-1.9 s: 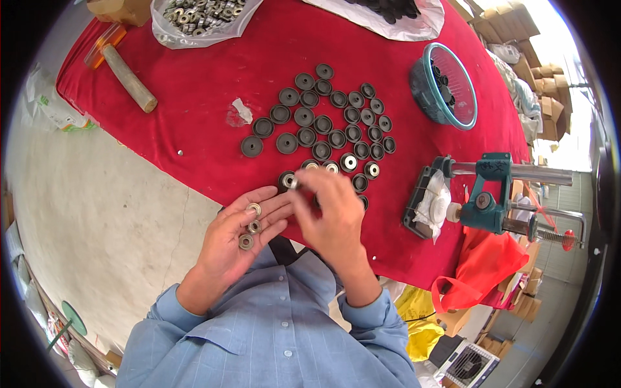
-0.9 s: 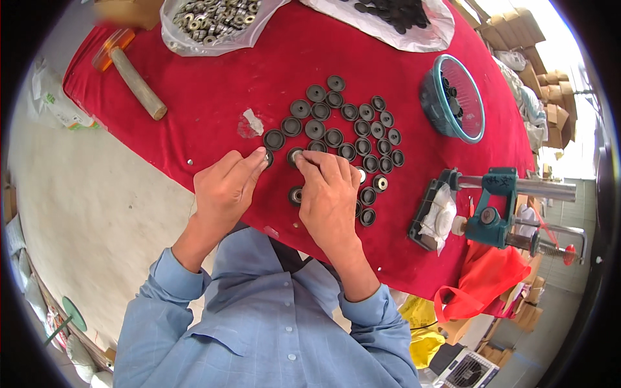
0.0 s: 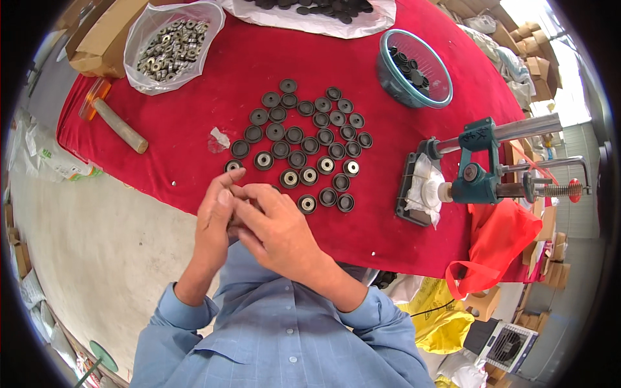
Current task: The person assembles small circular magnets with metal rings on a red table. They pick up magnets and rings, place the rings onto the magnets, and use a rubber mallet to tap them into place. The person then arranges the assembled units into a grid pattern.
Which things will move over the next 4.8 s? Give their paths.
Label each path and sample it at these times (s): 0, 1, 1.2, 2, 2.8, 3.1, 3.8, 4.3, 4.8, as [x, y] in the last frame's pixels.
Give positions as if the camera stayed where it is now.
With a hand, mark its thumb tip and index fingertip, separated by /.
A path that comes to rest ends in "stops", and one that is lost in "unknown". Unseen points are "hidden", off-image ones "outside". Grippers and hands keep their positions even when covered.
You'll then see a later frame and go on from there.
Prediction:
handful of silver metal rings: hidden hidden hidden hidden hidden hidden [185, 31] [216, 99] [262, 183]
silver metal ring: hidden [232, 212] [227, 192] [273, 132] stops
left hand: [223, 186]/[237, 169] [228, 211]/[238, 203] [225, 192]/[232, 183] [264, 143]/[276, 130] [195, 56]/[198, 52] [184, 48]/[181, 36] [200, 27]/[197, 29] [304, 152]/[311, 151] [252, 164]/[278, 162]
right hand: [242, 226]/[233, 200] [355, 129]/[357, 123] [357, 132]/[357, 125] [353, 130]/[352, 125] [354, 134]/[353, 122] [361, 133]/[360, 123] [369, 126]/[368, 118] [309, 170]/[306, 161] [350, 110]/[352, 103]

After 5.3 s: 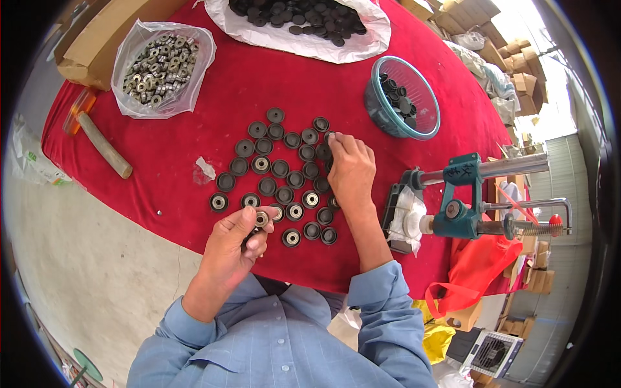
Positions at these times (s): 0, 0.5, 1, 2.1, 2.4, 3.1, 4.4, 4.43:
handful of silver metal rings: [258, 223] [248, 216] [250, 226] [236, 221] [232, 220] [214, 219] [200, 195] [201, 193]
silver metal ring: [330, 138] [345, 154] stops
silver metal ring: hidden [274, 214] [328, 149] [326, 153] stops
silver metal ring: hidden hidden hidden [271, 214] [320, 130] [311, 137] hidden hidden
silver metal ring: hidden hidden hidden hidden hidden [217, 201] [275, 116] [275, 116]
left hand: [246, 204]/[272, 210] [268, 205]/[272, 207] [246, 198]/[265, 196] [260, 213]/[266, 217] [228, 198]/[245, 192] [208, 193]/[227, 187] [194, 193]/[203, 194] [195, 192]/[202, 192]
right hand: [334, 149]/[332, 140] [282, 216]/[283, 198] [332, 153]/[331, 145] [278, 216]/[275, 205] [322, 137]/[323, 130] [321, 155]/[313, 135] [284, 126]/[280, 116] [285, 127]/[279, 116]

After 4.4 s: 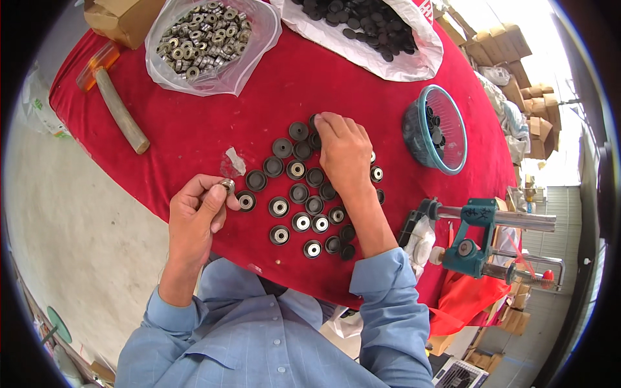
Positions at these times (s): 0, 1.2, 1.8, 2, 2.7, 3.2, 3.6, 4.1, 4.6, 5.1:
orange mallet with wooden handle: [110, 97] [110, 97] [110, 97] [110, 97] [110, 97] [110, 97] [110, 97] [110, 97] [96, 107] [342, 277]
silver metal ring: hidden [289, 143] [299, 128] [296, 127] [295, 126] [299, 131] stops
silver metal ring: hidden hidden hidden [204, 167] [281, 139] [283, 144] [278, 142] [281, 147] stops
left hand: [220, 184]/[226, 185] [281, 139]/[284, 137] [212, 165]/[221, 135] [206, 168]/[216, 141] [275, 133]/[277, 127] [278, 137]/[279, 127] [271, 136]/[274, 127] [185, 97]/[170, 100] [114, 117]/[116, 117] [309, 332]/[315, 297]
right hand: [323, 132]/[320, 120] [294, 140]/[292, 128] [304, 135]/[300, 123] [302, 141]/[296, 125] [308, 141]/[300, 122] [363, 168]/[358, 149] [372, 184]/[369, 165] [407, 228]/[409, 213] [380, 253]/[380, 238] [325, 301]/[357, 258]

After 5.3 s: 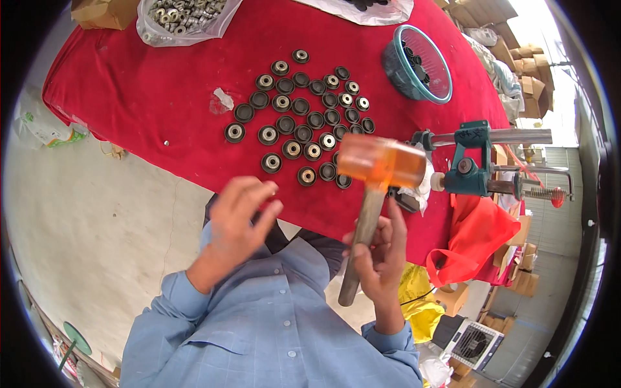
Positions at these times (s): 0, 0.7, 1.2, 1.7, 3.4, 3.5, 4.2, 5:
orange mallet with wooden handle: [371, 209] [366, 195] [326, 172] [303, 183] [401, 169] [395, 171] [390, 119] [388, 104]
left hand: [282, 211]/[278, 190] [269, 175]/[266, 163] [270, 176]/[262, 155] [265, 182]/[239, 145] [266, 176]/[238, 106] [267, 176]/[238, 106] stops
right hand: [355, 246]/[384, 200] [354, 239]/[368, 199] [334, 223]/[338, 180] [323, 235]/[321, 191] [382, 214]/[407, 179] [377, 215]/[398, 180] [384, 161]/[397, 129] [382, 156]/[397, 119]

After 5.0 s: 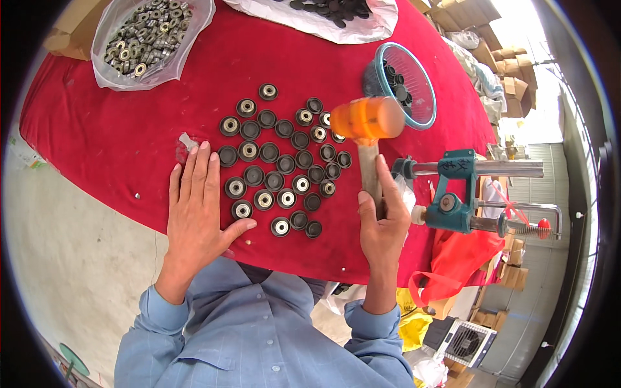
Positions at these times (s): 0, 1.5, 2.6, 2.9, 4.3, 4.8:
orange mallet with wooden handle: [368, 149] [309, 140] [284, 108] [306, 95] [82, 169] [94, 109]
left hand: [247, 222]/[212, 152] [254, 220]/[214, 154] [254, 221]/[214, 156] [255, 221]/[215, 157] [67, 128]/[74, 144] [74, 96]/[73, 97]
right hand: [361, 196]/[377, 158] [313, 202]/[320, 155] [299, 159]/[299, 116] [317, 140]/[322, 101] [225, 285]/[215, 249] [321, 225]/[333, 202]

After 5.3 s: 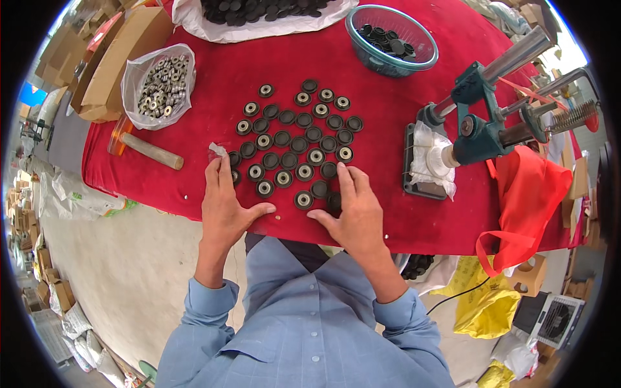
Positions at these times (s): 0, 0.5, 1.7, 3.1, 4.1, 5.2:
silver metal ring: [256, 172] [273, 156] hidden hidden hidden hidden
silver metal ring: [235, 177] [255, 161] hidden hidden hidden hidden
black round cap: [334, 201] [340, 179] [348, 191] [360, 115] [360, 124] [344, 119]
black round cap: [299, 145] [299, 145] [299, 145] [301, 142] [311, 128] [306, 88]
left hand: [269, 207]/[225, 154] [282, 186]/[242, 142] [306, 169]/[304, 150] [307, 150]/[302, 130] [316, 129]/[315, 114] [305, 87]/[308, 78]
right hand: [313, 213]/[343, 165] [320, 189]/[347, 151] [339, 192]/[345, 182] [353, 118]/[360, 105] [354, 129]/[358, 117] [339, 120]/[343, 109]

